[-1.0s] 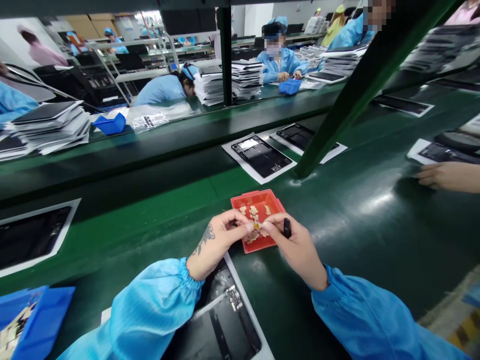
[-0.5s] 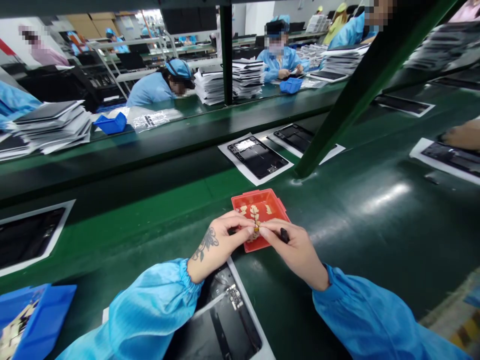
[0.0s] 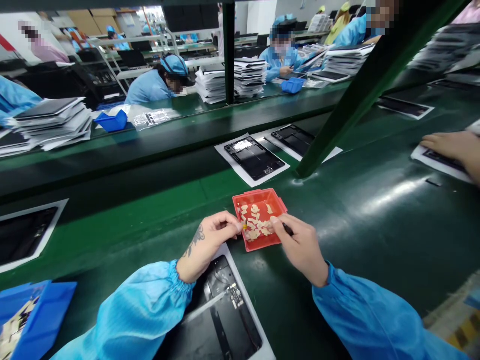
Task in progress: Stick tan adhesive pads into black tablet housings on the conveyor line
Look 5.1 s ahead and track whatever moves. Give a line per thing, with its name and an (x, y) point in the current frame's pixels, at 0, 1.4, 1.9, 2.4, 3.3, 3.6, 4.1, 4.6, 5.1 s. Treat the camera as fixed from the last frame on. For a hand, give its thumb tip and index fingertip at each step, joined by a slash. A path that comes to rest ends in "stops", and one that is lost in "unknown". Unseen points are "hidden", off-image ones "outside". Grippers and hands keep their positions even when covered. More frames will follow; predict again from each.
black tweezers: (288, 230) hidden (285, 197) (260, 217) (126, 333) (128, 333) (130, 335) (170, 303) (157, 260)
small amber adhesive flex piece with wire: (245, 227) (140, 292) (132, 293) (134, 293) (120, 310) (116, 313) (117, 318) (134, 302) (143, 292)
left hand: (243, 225)/(242, 230) (132, 290)/(146, 260) (123, 289)/(141, 260) (124, 291)/(141, 260) (107, 314)/(131, 261) (102, 320)/(131, 265) (104, 322)/(135, 267) unknown

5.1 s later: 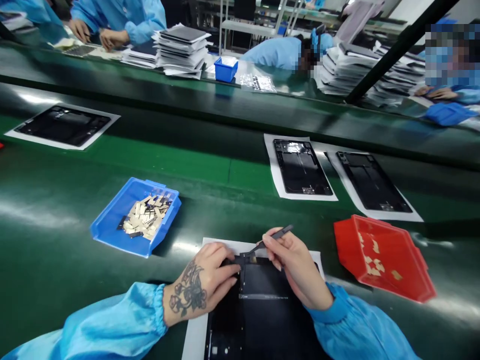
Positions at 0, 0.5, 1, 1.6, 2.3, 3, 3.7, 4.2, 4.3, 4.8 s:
black tweezers: (270, 239) (263, 237) (265, 246) (261, 248) (260, 249) (260, 249) (270, 256) stops
small amber adhesive flex piece with wire: (246, 257) (241, 257) (239, 262) (236, 264) (236, 264) (235, 262) (235, 262) stops
left hand: (233, 275)/(242, 268) (223, 269)/(238, 261) (229, 281)/(239, 272) (227, 280)/(235, 274) (226, 278)/(233, 274) (226, 274)/(231, 259) (224, 275)/(230, 258) (225, 277)/(231, 259) (225, 277)/(231, 260) (229, 280)/(232, 260)
right hand: (264, 234)/(266, 238) (256, 232)/(259, 236) (252, 245)/(256, 246) (248, 249)/(251, 249) (248, 248)/(250, 250) (247, 249)/(249, 250) (256, 255)/(258, 254) stops

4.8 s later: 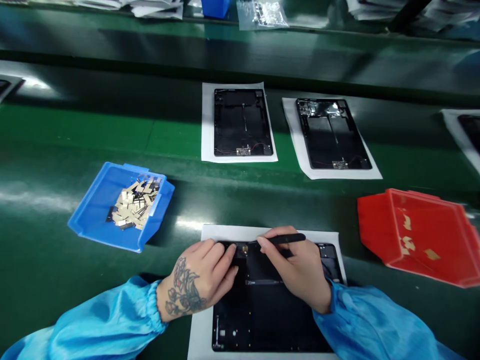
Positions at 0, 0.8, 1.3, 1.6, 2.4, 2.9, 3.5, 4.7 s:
black tablet housing on white sheet: (275, 298) (275, 298) (275, 298) (275, 298) (275, 298) (275, 298) (279, 294) (277, 140)
black tablet housing on white sheet: (332, 134) (332, 134) (332, 134) (332, 134) (332, 134) (332, 134) (332, 134) (402, 101)
black tweezers: (277, 240) (283, 239) (284, 233) (275, 242) (286, 238) (282, 232) (303, 231) hidden
left hand: (233, 267)/(236, 246) (237, 273)/(246, 244) (235, 275)/(248, 244) (231, 272)/(246, 250) (231, 271)/(241, 245) (235, 269)/(241, 244) (250, 233)/(243, 235) (249, 94)/(258, 101)
right hand: (263, 239)/(265, 239) (269, 236)/(271, 239) (268, 232)/(268, 228) (261, 241)/(261, 239) (270, 237)/(269, 238) (269, 230)/(270, 231) (298, 208)/(277, 209) outside/(479, 97)

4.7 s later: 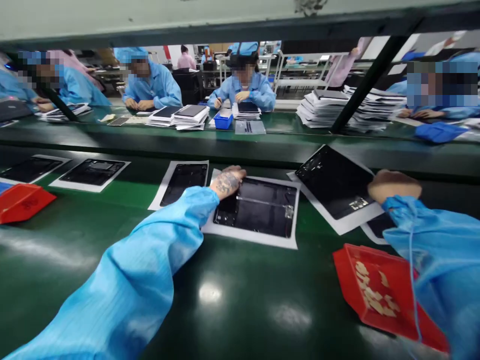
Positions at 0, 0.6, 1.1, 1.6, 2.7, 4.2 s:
black tablet housing on white sheet: (257, 205) (239, 189) (224, 195) stops
black tablet housing on white sheet: (336, 182) (323, 187) (309, 308) (263, 336) (267, 352) (267, 352)
black tweezers: hidden (410, 181) hidden hidden (299, 294) outside
left hand: (238, 177)/(244, 181) (244, 152)/(243, 153) (199, 253)/(243, 286) (189, 345)/(185, 354) (158, 239)/(155, 237) (443, 340)/(418, 325)
right hand: (372, 179)/(376, 183) (407, 179)/(393, 167) unknown

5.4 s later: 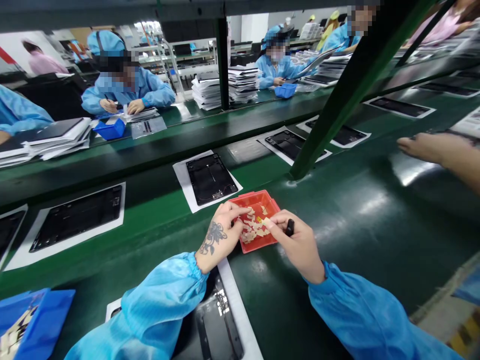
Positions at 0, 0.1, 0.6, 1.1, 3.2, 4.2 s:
black tweezers: (289, 227) (288, 228) (283, 230) (282, 233) hidden hidden
small amber adhesive flex piece with wire: (250, 211) (251, 213) (254, 225) (254, 228) (118, 300) hidden
left hand: (245, 218)/(254, 212) (247, 218)/(254, 216) (251, 223)/(254, 228) (252, 228)/(256, 235) (104, 299)/(126, 268) (56, 339)/(117, 272)
right hand: (267, 222)/(269, 229) (266, 224)/(268, 230) (260, 226)/(261, 232) (260, 230)/(254, 234) unknown

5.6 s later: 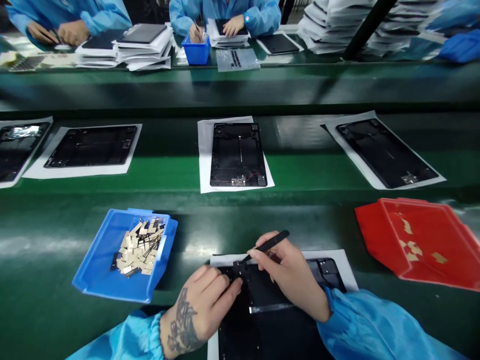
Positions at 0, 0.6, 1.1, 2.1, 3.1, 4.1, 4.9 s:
black tweezers: (265, 246) (263, 251) (262, 251) (277, 265) (274, 273) (267, 271) (256, 221)
left hand: (233, 289)/(243, 281) (231, 297)/(241, 289) (230, 294)/(240, 288) (234, 288)/(236, 269) (238, 295)/(238, 272) (240, 300)/(246, 271) (236, 301)/(246, 271)
right hand: (253, 249)/(257, 248) (252, 255)/(254, 254) (251, 255)/(253, 255) (258, 265)/(260, 266) (257, 269)/(258, 268) (252, 275)/(252, 270) (242, 210)/(237, 224)

